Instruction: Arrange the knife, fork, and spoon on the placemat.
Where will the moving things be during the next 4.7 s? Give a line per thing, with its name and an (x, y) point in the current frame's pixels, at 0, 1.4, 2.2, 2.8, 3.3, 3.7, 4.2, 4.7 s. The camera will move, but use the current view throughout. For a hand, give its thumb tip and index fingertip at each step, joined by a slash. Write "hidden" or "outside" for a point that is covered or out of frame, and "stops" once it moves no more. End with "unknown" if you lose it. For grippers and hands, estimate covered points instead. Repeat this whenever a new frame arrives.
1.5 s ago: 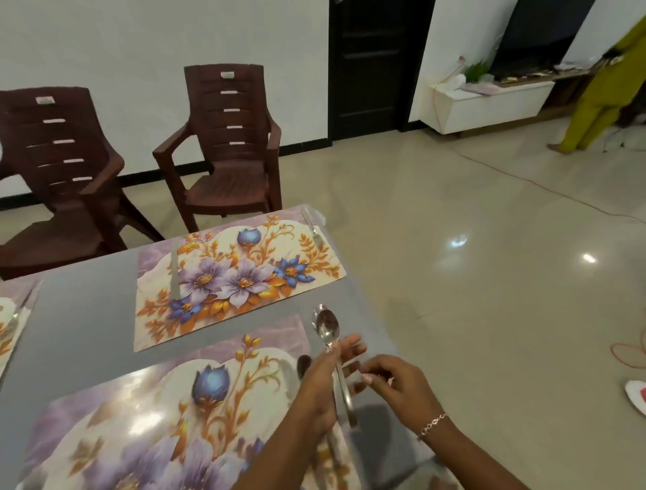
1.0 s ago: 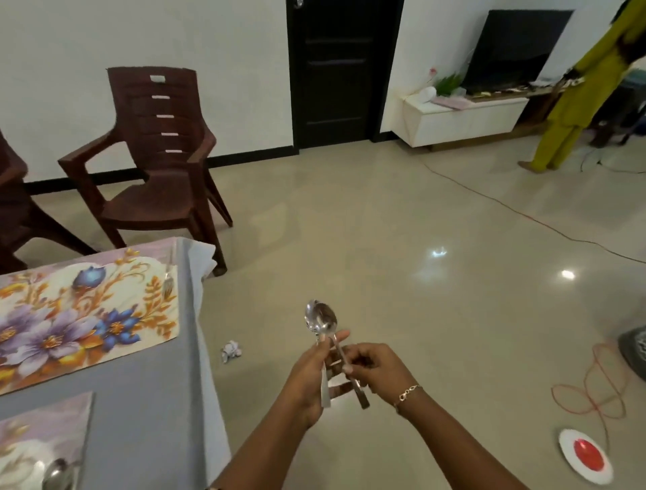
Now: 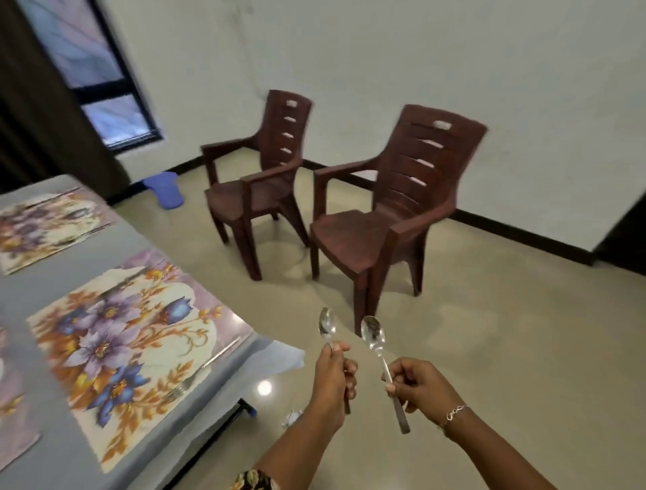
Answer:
steel spoon: (385, 369) (184, 272) (140, 257) (124, 277) (117, 274) (118, 268) (115, 263) (115, 263)
steel spoon: (334, 354) (185, 365) (144, 311) (107, 292) (114, 282) (109, 277) (98, 212) (102, 182)
left hand: (336, 345)/(351, 350) (205, 347)/(162, 374) (148, 295)/(127, 311) (127, 272)/(90, 296) (131, 268)/(94, 287) (117, 263)/(87, 283) (83, 203)/(84, 199) (89, 174)/(88, 177)
right hand: (388, 389)/(389, 386) (196, 269)/(196, 269) (151, 254)/(151, 252) (126, 270)/(117, 274) (152, 260)/(126, 276) (133, 265)/(101, 277) (105, 210)/(107, 205) (109, 183)/(110, 177)

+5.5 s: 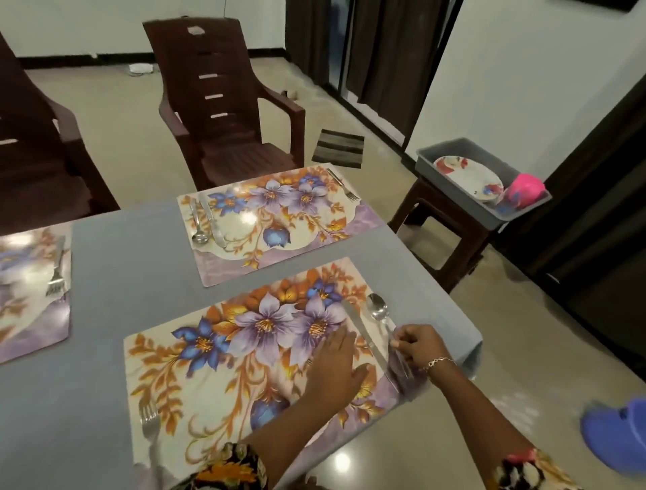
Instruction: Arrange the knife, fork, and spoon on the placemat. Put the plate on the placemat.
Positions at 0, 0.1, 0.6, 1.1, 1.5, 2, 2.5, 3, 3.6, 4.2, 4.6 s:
left hand: (373, 360)/(357, 332) (374, 355)/(353, 323) (412, 364)/(362, 312) (400, 360)/(370, 310) (399, 361)/(368, 310) (415, 345)/(378, 302) (529, 342)/(460, 292) (582, 267)/(527, 249) (556, 197)/(523, 200) (514, 166)/(496, 165) (474, 148)/(460, 151)
right hand: (394, 343)/(396, 350) (393, 339)/(395, 343) (386, 355)/(376, 314) (390, 353)/(376, 313) (391, 354)/(376, 314) (418, 346)/(406, 314) (497, 347)/(483, 323) (566, 312)/(565, 291) (569, 210)/(562, 203) (544, 166)/(538, 164) (509, 165)/(507, 167)

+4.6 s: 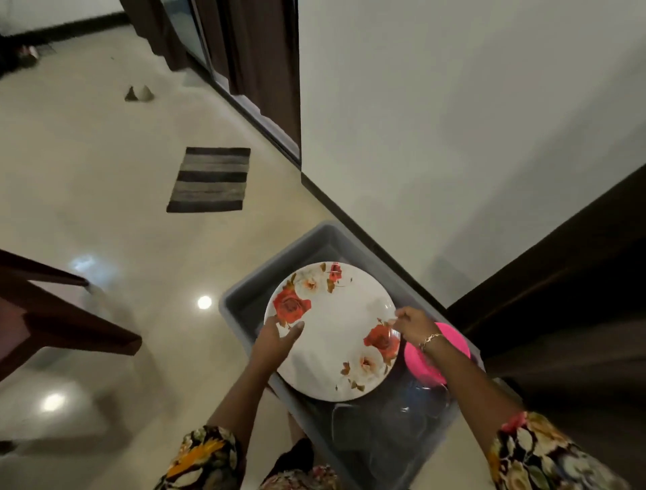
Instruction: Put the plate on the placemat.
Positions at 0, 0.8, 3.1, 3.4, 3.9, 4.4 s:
left hand: (305, 320)/(286, 311) (277, 316)/(267, 318) unknown

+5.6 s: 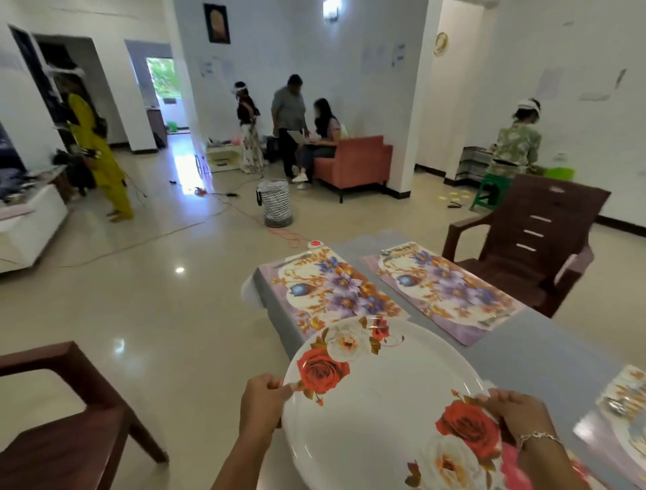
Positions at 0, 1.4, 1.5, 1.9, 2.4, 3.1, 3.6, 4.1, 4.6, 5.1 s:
white plate with red roses: (392, 414) (327, 334) (327, 333) (336, 313) stops
white plate with pink flowers: (530, 473) (530, 473) (530, 473) (530, 473) (530, 473) outside outside outside outside hidden
left hand: (295, 389)/(279, 397) (259, 288)/(263, 285) (259, 281)/(261, 282) (328, 286)/(328, 286) (440, 405)/(442, 406) (467, 437)/(464, 430) (471, 439)/(465, 428) (519, 434)/(508, 427) outside unknown
right hand: (473, 406)/(478, 403) (369, 312)/(364, 307) (368, 309)/(370, 307) (391, 357)/(386, 340) outside outside outside outside unknown

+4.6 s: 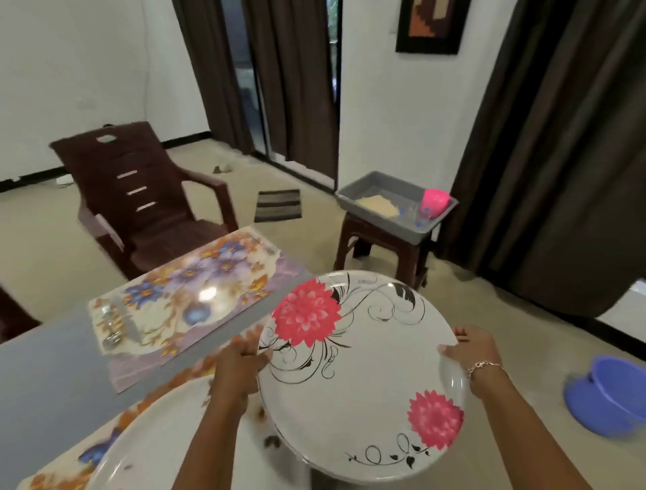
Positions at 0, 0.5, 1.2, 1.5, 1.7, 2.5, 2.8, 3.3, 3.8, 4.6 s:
white plate with pink flowers: (361, 376) (453, 278) (387, 205) (350, 182) (322, 180) (192, 201) (179, 219) (189, 261) (196, 284) (177, 278)
left hand: (269, 355)/(260, 360) (381, 259)/(380, 261) (341, 202)/(343, 201) (313, 186)/(314, 183) (285, 191)/(290, 187) (175, 217)/(177, 215) (192, 235)/(194, 226) (228, 265)/(231, 276) (241, 285)/(243, 294) (218, 284)/(234, 287)
right hand: (437, 353)/(444, 343) (526, 257)/(524, 248) (421, 185)/(417, 182) (372, 162)/(365, 162) (339, 157)/(333, 154) (193, 179)/(184, 179) (161, 197)/(150, 200) (147, 239)/(137, 248) (150, 264)/(144, 273) (121, 264)/(119, 263)

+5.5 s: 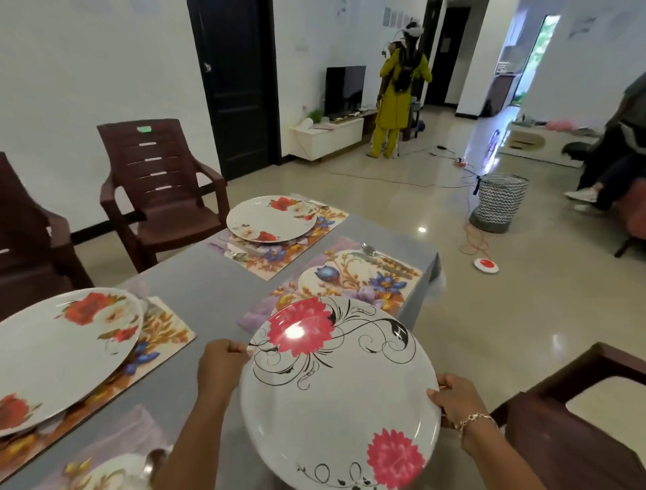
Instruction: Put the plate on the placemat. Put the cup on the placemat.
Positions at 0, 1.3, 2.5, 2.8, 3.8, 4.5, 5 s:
white plate with pink flowers: (339, 399) (360, 299) hidden hidden hidden hidden hidden
left hand: (249, 356)/(244, 361) (288, 305)/(281, 300) unknown
right hand: (429, 394)/(423, 386) (391, 266)/(393, 269) unknown

